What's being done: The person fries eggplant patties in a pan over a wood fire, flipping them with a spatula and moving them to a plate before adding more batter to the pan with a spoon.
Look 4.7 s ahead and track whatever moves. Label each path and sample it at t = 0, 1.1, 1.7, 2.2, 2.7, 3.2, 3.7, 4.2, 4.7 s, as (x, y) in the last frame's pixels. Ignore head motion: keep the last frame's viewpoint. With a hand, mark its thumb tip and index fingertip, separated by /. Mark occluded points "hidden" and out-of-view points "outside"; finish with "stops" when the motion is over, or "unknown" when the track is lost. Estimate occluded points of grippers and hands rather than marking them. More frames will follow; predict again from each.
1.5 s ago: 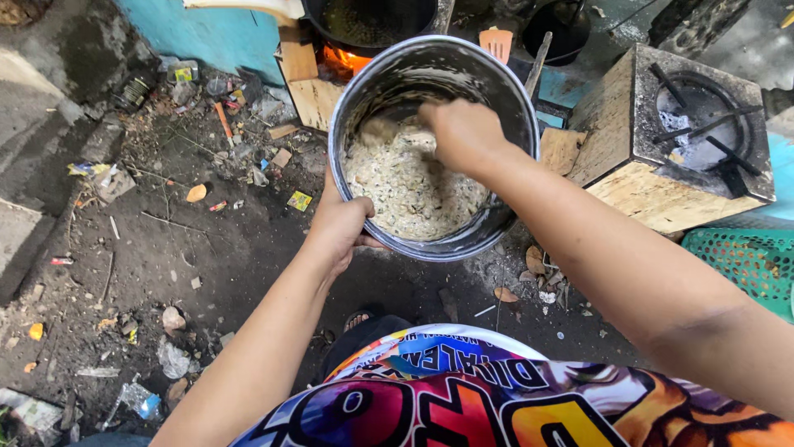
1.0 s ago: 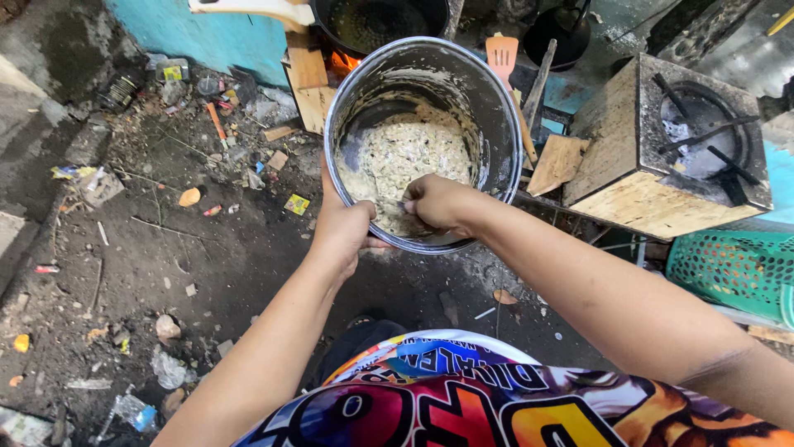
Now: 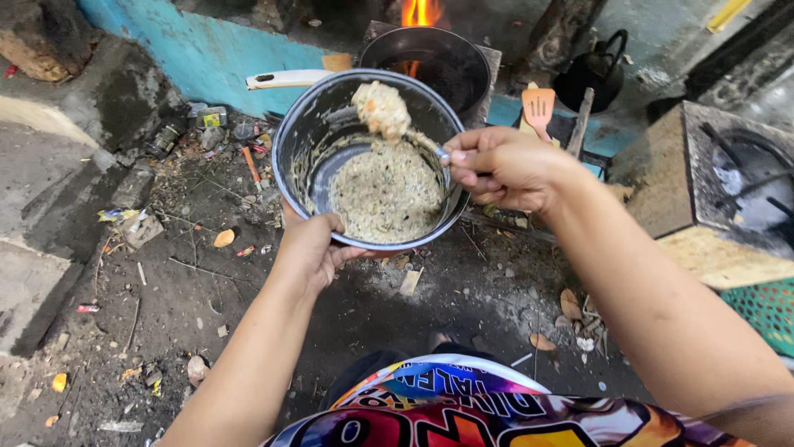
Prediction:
dark metal batter pot: (371, 159) (324, 145) (318, 145) (317, 148) stops
metal spoon: (407, 129) (408, 68) (418, 71) (433, 60) (429, 77) (439, 74) (446, 78) (422, 75) (430, 73)
left hand: (341, 225)/(305, 177) (318, 209)/(258, 185) (313, 210)/(265, 188) (312, 214)/(257, 188) stops
right hand: (452, 154)/(444, 160) (441, 81)/(438, 61) (456, 76)/(451, 67) (472, 66)/(470, 61) (461, 80)/(455, 74) (472, 75)/(466, 70) (480, 72)/(468, 65) (452, 71)/(442, 66) (462, 68)/(453, 63)

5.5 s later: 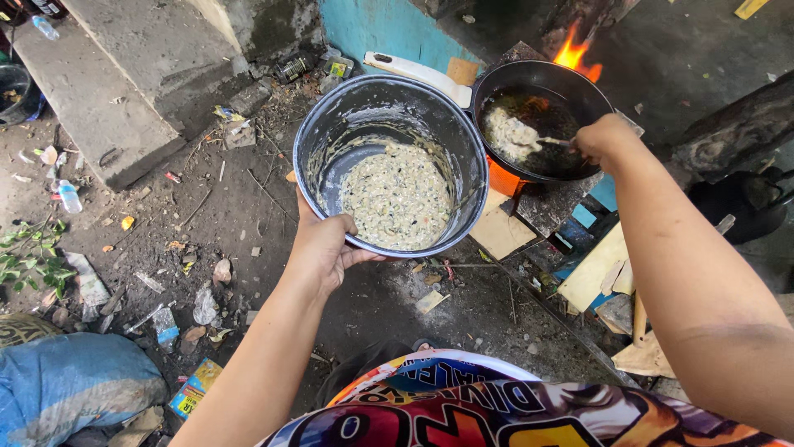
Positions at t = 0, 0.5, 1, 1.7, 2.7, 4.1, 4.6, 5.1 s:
dark metal batter pot: (391, 166) (389, 169) (390, 170) (384, 171) (384, 166) (431, 166) (416, 153) (411, 151)
metal spoon: (546, 140) (553, 116) (538, 126) (549, 120) (566, 127) (378, 206) (444, 132) (612, 89)
left hand: (354, 227)/(316, 175) (353, 229)/(312, 176) (352, 230)/(307, 175) (348, 232)/(307, 176) (349, 228)/(308, 175) (377, 230)/(332, 163) (376, 211)/(341, 151) (372, 205)/(339, 150)
right hand: (574, 143)/(578, 150) (593, 118)/(591, 115) (569, 130)/(568, 130) (585, 124)/(588, 122) (597, 137)/(605, 138) (402, 214)/(395, 214) (479, 158)/(462, 157) (640, 122)/(621, 117)

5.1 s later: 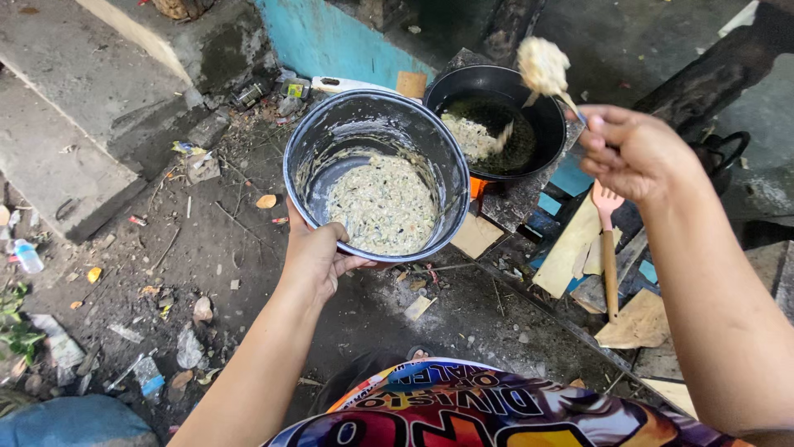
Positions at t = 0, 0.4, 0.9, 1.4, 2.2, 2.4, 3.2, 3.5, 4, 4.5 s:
dark metal batter pot: (376, 175) (372, 170) (368, 173) (359, 177) (364, 185) (364, 184) (356, 185) stops
metal spoon: (558, 89) (543, 153) (543, 150) (544, 149) (553, 140) (555, 133) (558, 127) (560, 142) stops
left hand: (344, 235)/(305, 184) (341, 230)/(302, 181) (337, 235)/(296, 187) (332, 241)/(283, 195) (336, 249)/(289, 204) (336, 249)/(290, 204) (332, 251)/(282, 206) stops
right hand: (590, 118)/(572, 115) (567, 172)/(561, 167) (571, 176)/(565, 164) (574, 177)/(568, 164) (589, 157)/(579, 150) (591, 150)/(586, 145) (595, 131)/(599, 128) (596, 141)/(600, 137) (592, 144)/(605, 141) (600, 138)/(600, 143)

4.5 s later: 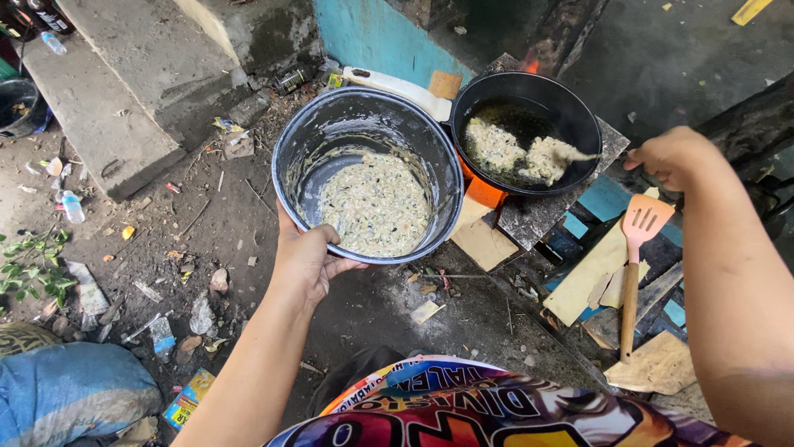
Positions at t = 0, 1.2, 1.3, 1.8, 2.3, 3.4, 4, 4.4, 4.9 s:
metal spoon: (587, 156) (593, 140) (594, 136) (596, 133) (592, 159) (587, 158) (581, 161) (569, 167) (556, 119)
right hand: (629, 160)/(629, 165) (634, 137)/(628, 133) (632, 137)/(628, 132) (631, 142)/(631, 136) (629, 158)/(631, 149) (622, 154)/(628, 149) (622, 160)/(612, 156) (616, 165)/(613, 158) (598, 144)/(588, 144)

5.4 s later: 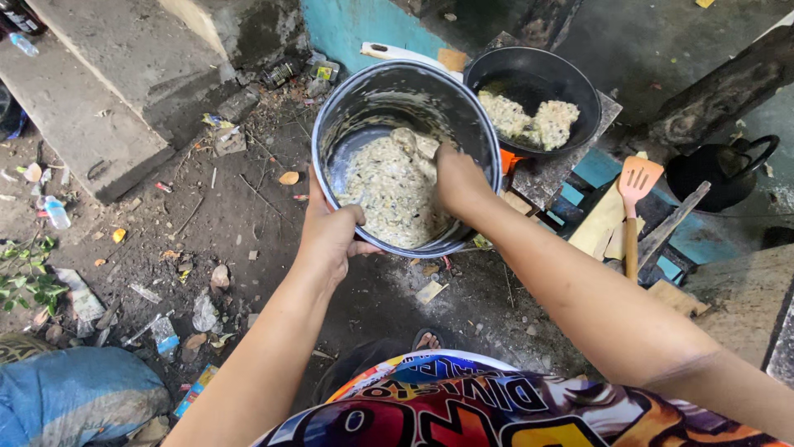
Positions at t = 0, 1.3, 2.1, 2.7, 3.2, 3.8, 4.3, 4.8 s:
dark metal batter pot: (406, 159) (402, 143) (384, 129) (394, 134) (387, 131) (384, 132) (381, 132) (375, 127)
metal spoon: (426, 150) (360, 161) (543, 42) (560, 85) (565, 78) (567, 84) (561, 112) (567, 79)
left hand: (362, 216)/(319, 154) (360, 197)/(322, 134) (339, 178)/(317, 127) (341, 178)/(324, 127) (337, 175)/(317, 128) (335, 177)/(317, 130) (333, 176)/(313, 129) (331, 173)/(316, 135)
right hand: (447, 185)/(445, 163) (396, 191)/(389, 183) (569, 78)/(561, 70) (588, 107)/(586, 91) (595, 109)/(598, 93) (596, 106)/(597, 99) (592, 111)/(597, 118) (605, 85)/(613, 77)

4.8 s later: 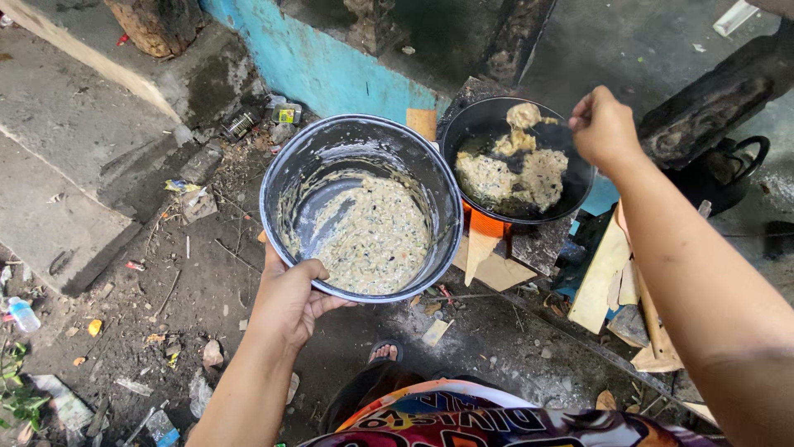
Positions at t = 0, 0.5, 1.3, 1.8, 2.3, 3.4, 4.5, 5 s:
metal spoon: (540, 119) (534, 135) (523, 141) (542, 120) (546, 136) (539, 126) (486, 148) (488, 147)
left hand: (323, 269)/(300, 225) (323, 269)/(293, 224) (319, 265)/(277, 216) (318, 263)/(277, 215) (319, 266)/(273, 215) (320, 270)/(278, 218) (311, 263)/(282, 218) (312, 262)/(285, 214)
right hand: (578, 122)/(585, 115) (573, 128)/(574, 120) (555, 148)/(552, 144) (586, 130)/(584, 122) (587, 134)/(583, 131) (568, 119)/(582, 126) (504, 162)/(514, 144) (506, 157)/(514, 143)

